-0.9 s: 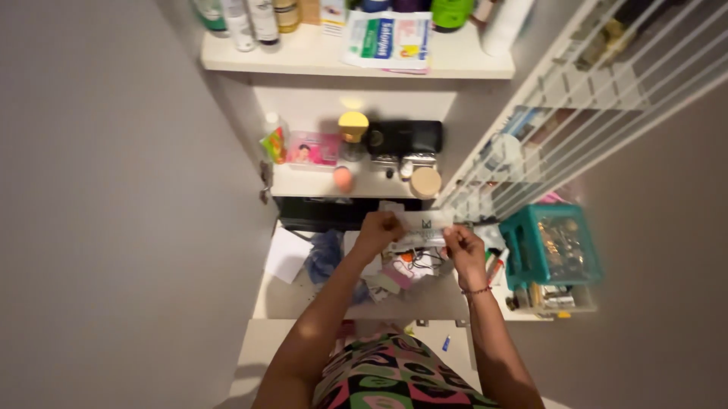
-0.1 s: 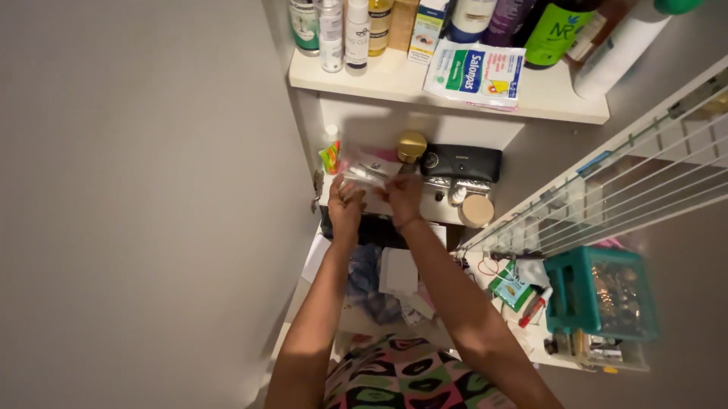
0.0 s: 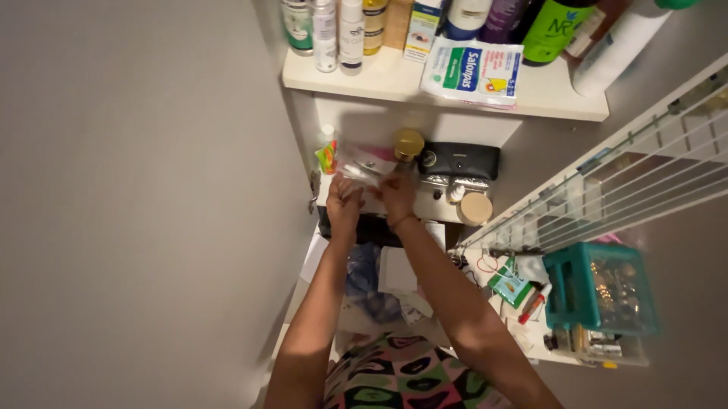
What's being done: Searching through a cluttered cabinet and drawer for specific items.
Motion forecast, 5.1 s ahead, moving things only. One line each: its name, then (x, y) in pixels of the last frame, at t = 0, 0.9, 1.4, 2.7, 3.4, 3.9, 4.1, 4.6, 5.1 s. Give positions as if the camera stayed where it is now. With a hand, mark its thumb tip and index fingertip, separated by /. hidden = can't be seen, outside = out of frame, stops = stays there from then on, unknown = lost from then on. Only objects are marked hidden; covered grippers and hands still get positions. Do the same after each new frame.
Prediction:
green and blue NIU sachet: (511, 285) (511, 285) (525, 283) (487, 202) (482, 89) (429, 158) (398, 152) (365, 133) (365, 137)
left hand: (359, 188)/(339, 176) (442, 279)/(442, 264) (449, 297)/(452, 283) (462, 212)/(453, 209) (397, 153)/(385, 133) (370, 204)/(367, 191) (368, 204)/(362, 190) (371, 190)/(358, 169) (376, 191)/(359, 171)
right hand: (383, 183)/(387, 178) (504, 302)/(510, 297) (536, 296)/(558, 305) (493, 215)/(499, 221) (489, 111)/(498, 111) (433, 168)/(436, 164) (408, 162)/(412, 159) (381, 144)/(384, 133) (362, 150)/(395, 113)

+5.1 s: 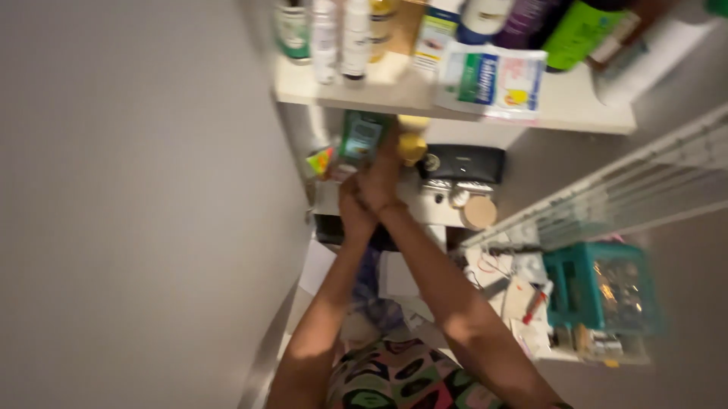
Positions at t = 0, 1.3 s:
green and blue NIU sachet: (362, 140) (393, 182)
left hand: (373, 195)/(355, 174) (414, 210)/(394, 194)
right hand: (358, 155)/(393, 116) (489, 301)/(498, 281)

